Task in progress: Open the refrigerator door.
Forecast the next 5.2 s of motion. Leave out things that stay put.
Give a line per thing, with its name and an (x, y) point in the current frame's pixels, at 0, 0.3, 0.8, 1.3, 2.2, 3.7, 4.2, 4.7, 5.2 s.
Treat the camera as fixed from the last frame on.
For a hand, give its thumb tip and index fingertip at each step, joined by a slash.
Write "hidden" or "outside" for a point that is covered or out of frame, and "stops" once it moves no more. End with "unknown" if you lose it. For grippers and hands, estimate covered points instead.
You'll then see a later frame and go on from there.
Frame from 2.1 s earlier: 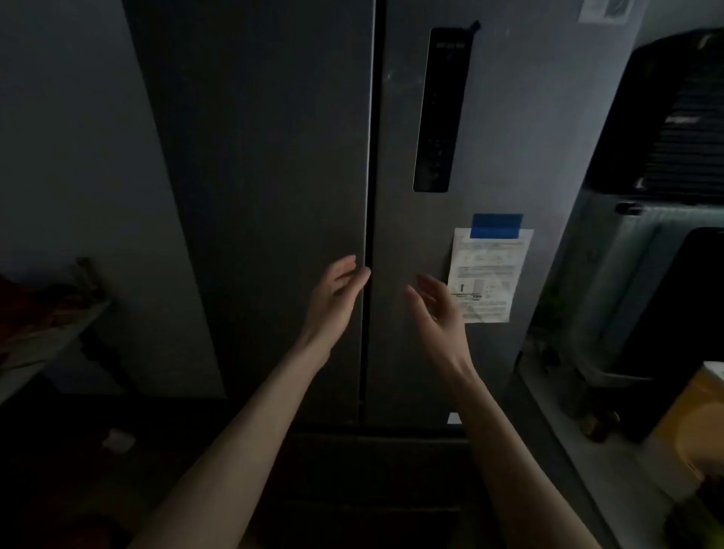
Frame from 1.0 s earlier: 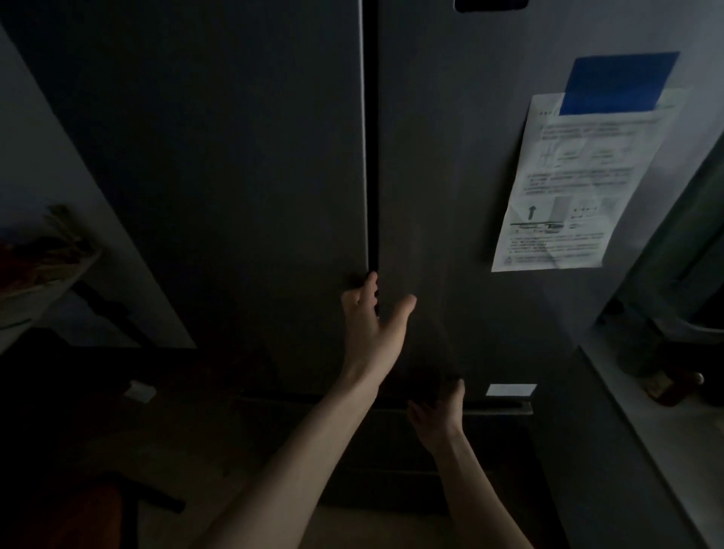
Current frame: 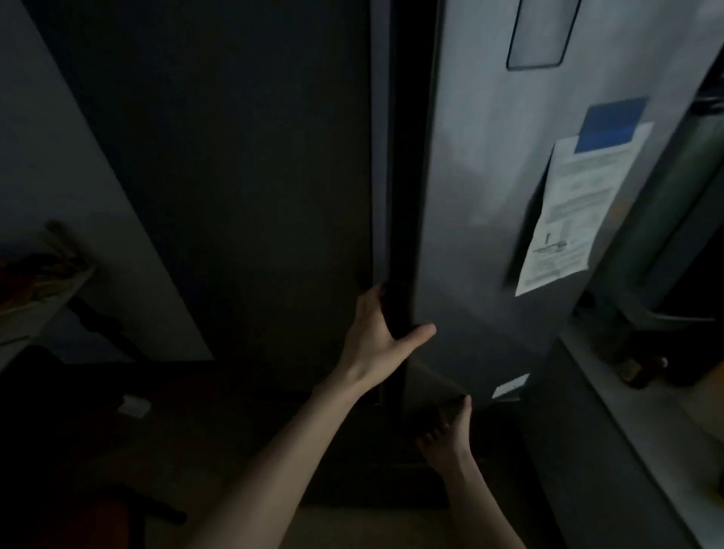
grey fridge door with control panel and paper note: (532, 198) (554, 180) (694, 110) outside outside stops
plain dark grey fridge door: (249, 187) (249, 187) (249, 187) (249, 187) (216, 35) (220, 57) (194, 64) (137, 91) (62, 129)
left hand: (434, 330)/(393, 283) (476, 328)/(421, 267) (636, 425)/(557, 304) (718, 253)/(646, 219) (398, 159)/(400, 126) (375, 187)/(374, 154) (346, 213)/(349, 178) (238, 240)/(197, 206) (129, 188)/(180, 85)
right hand: (462, 391)/(429, 403) (520, 295)/(552, 278) (515, 173)/outside outside (402, 25)/(410, 53) outside/(345, 31) outside/(358, 33) (574, 78)/(612, 9) (661, 147)/(687, 75)

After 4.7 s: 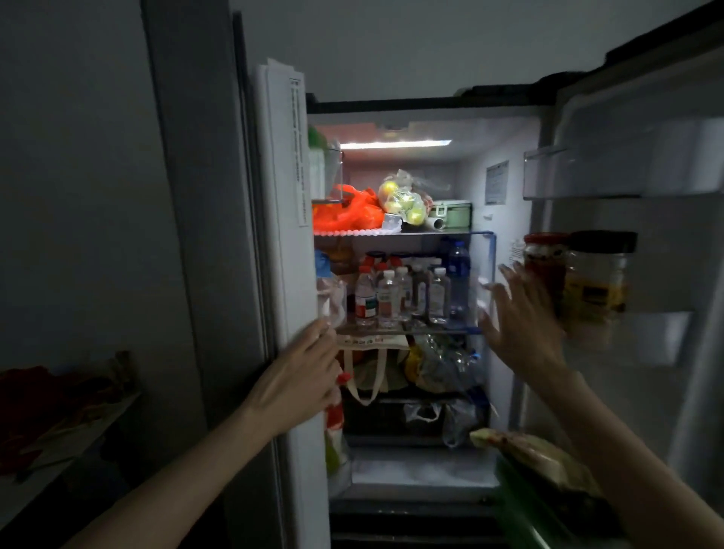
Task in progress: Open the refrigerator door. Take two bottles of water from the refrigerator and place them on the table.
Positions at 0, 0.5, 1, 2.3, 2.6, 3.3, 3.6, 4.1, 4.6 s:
plain dark grey fridge door: (249, 283) (192, 306) (158, 321) (191, 306) stops
clear water bottle with white cap: (388, 299) (388, 299) (388, 299) (388, 299) (388, 299) (392, 296) (395, 297) (398, 295) (374, 316)
left hand: (330, 384)/(310, 366) (289, 359)/(323, 323) (231, 382)/(236, 312) (340, 343)/(328, 308) (395, 311)/(377, 294) (406, 287)/(384, 277) (408, 289)/(391, 281) (414, 284)/(396, 283) (398, 297)/(373, 293)
right hand: (483, 313)/(493, 287) (529, 344)/(531, 314) (546, 342)/(545, 313) (471, 322)/(486, 295) (448, 306)/(463, 289) (424, 287)/(451, 281) (421, 290)/(435, 288) (417, 290)/(433, 286) (418, 295)/(436, 289)

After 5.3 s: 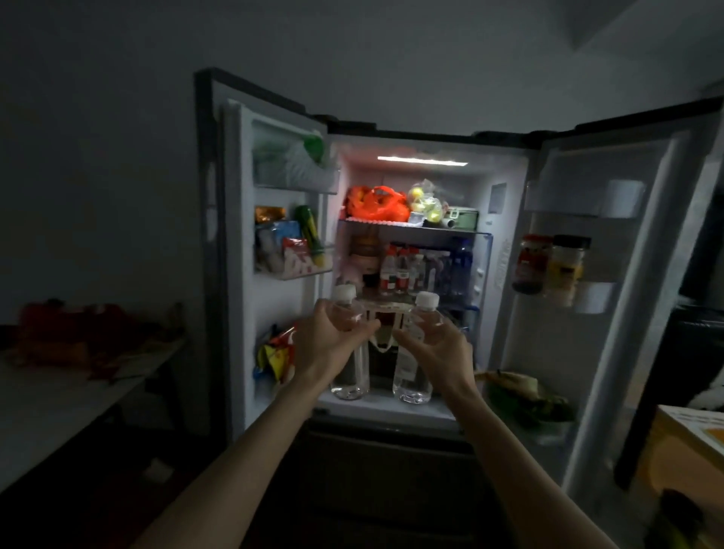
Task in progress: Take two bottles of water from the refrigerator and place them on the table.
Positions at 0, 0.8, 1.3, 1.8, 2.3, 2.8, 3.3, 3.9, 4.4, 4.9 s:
clear water bottle with white cap: (347, 342) outside outside outside outside outside outside outside hidden hidden
clear water bottle with white cap: (419, 348) outside outside outside outside outside outside outside hidden hidden
left hand: (378, 324)/(351, 313) outside outside outside outside outside outside outside outside outside
right hand: (394, 333)/(410, 322) outside outside outside outside outside outside outside outside outside

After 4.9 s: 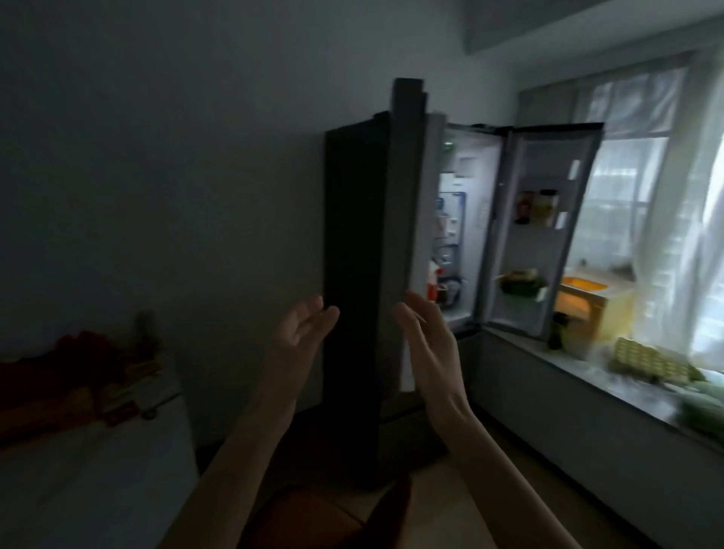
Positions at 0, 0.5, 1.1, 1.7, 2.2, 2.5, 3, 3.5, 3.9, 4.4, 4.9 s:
red-capped water bottle with red label: hidden hidden hidden (415, 227) (415, 227) (415, 227) (414, 226) (417, 228) (452, 227) (519, 242) (554, 281)
red-capped water bottle with red label: hidden hidden hidden (420, 226) (420, 226) (420, 226) (411, 228) (427, 226) (460, 229) (522, 240) (532, 276)
left hand: (336, 310)/(330, 297) (558, 293)/(533, 283) (553, 246)/(531, 244) (493, 219)/(474, 221) (435, 212)/(426, 214) (415, 214)/(405, 214) (413, 214)/(409, 217) (411, 216)/(409, 218) (443, 215)/(443, 218) (501, 225)/(496, 230) (512, 257)/(512, 265)
right hand: (398, 308)/(402, 289) (622, 304)/(607, 290) (582, 246)/(576, 244) (505, 221)/(499, 219) (449, 213)/(446, 213) (422, 210)/(419, 211) (404, 213)/(402, 218) (421, 213)/(420, 219) (452, 213)/(449, 218) (509, 221)/(502, 228) (512, 249)/(500, 258)

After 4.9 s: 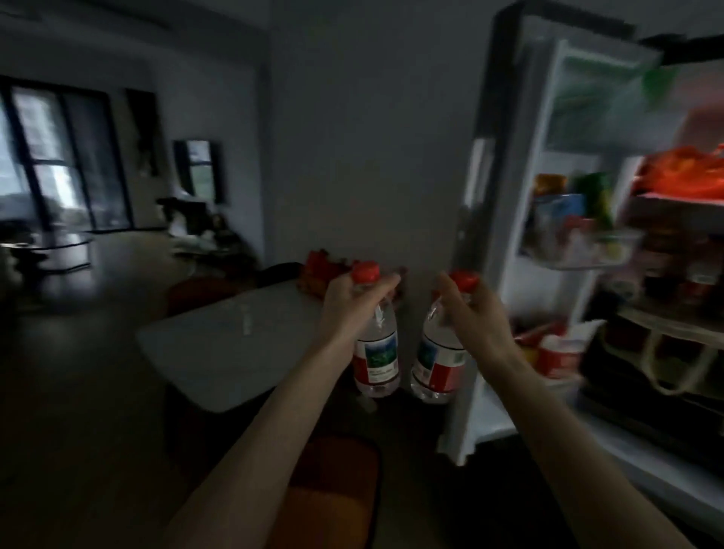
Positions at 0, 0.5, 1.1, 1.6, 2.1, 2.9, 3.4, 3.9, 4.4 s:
red-capped water bottle with red label: (373, 331) (130, 285) (169, 258) (193, 282) (199, 297) (203, 304) (184, 285) hidden hidden
red-capped water bottle with red label: (445, 337) (204, 298) (200, 265) (209, 288) (211, 310) (214, 313) (195, 291) hidden hidden
left hand: (399, 276)/(393, 288) (158, 249)/(158, 267) (187, 246)/(182, 258) (212, 282)/(211, 287) (215, 297)/(211, 307) (216, 311)/(213, 313) (223, 255)/(228, 257) (244, 222)/(265, 224) (359, 257)/(394, 258)
right hand: (440, 273)/(436, 287) (206, 256)/(215, 268) (204, 251)/(207, 264) (215, 284)/(222, 288) (214, 308)/(223, 311) (216, 315)/(231, 316) (225, 268)/(243, 273) (254, 233)/(269, 234) (385, 288)/(419, 298)

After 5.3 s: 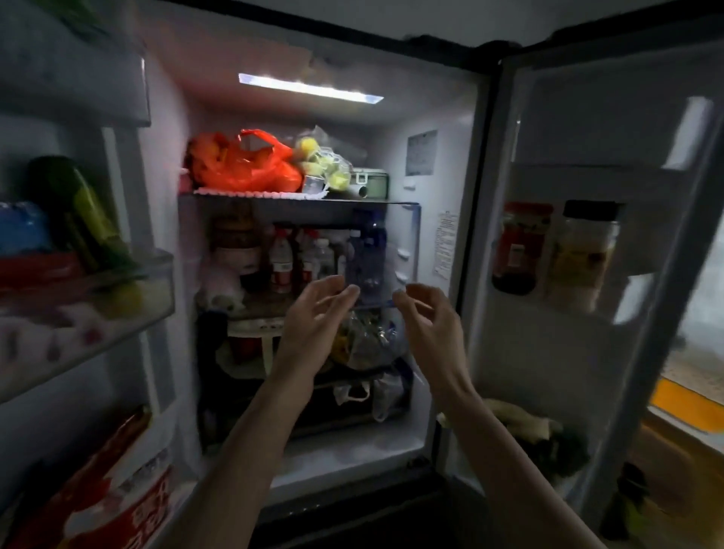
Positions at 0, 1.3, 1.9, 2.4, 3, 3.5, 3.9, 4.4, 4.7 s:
slim clear bottle with white cap: (322, 265) (320, 265) (313, 269) (324, 264) (328, 377) hidden hidden hidden hidden
slim clear bottle with white cap and white label: hidden (332, 261) (342, 265) (366, 262) (405, 359) hidden hidden hidden hidden
left hand: (356, 284)/(349, 275) (327, 244)/(321, 243) (317, 245)/(309, 247) (329, 229)/(317, 231) (351, 292)/(320, 294) unknown
right hand: (397, 290)/(403, 285) (326, 242)/(327, 243) (341, 247)/(343, 246) (360, 231)/(363, 233) (381, 297)/(369, 293) unknown

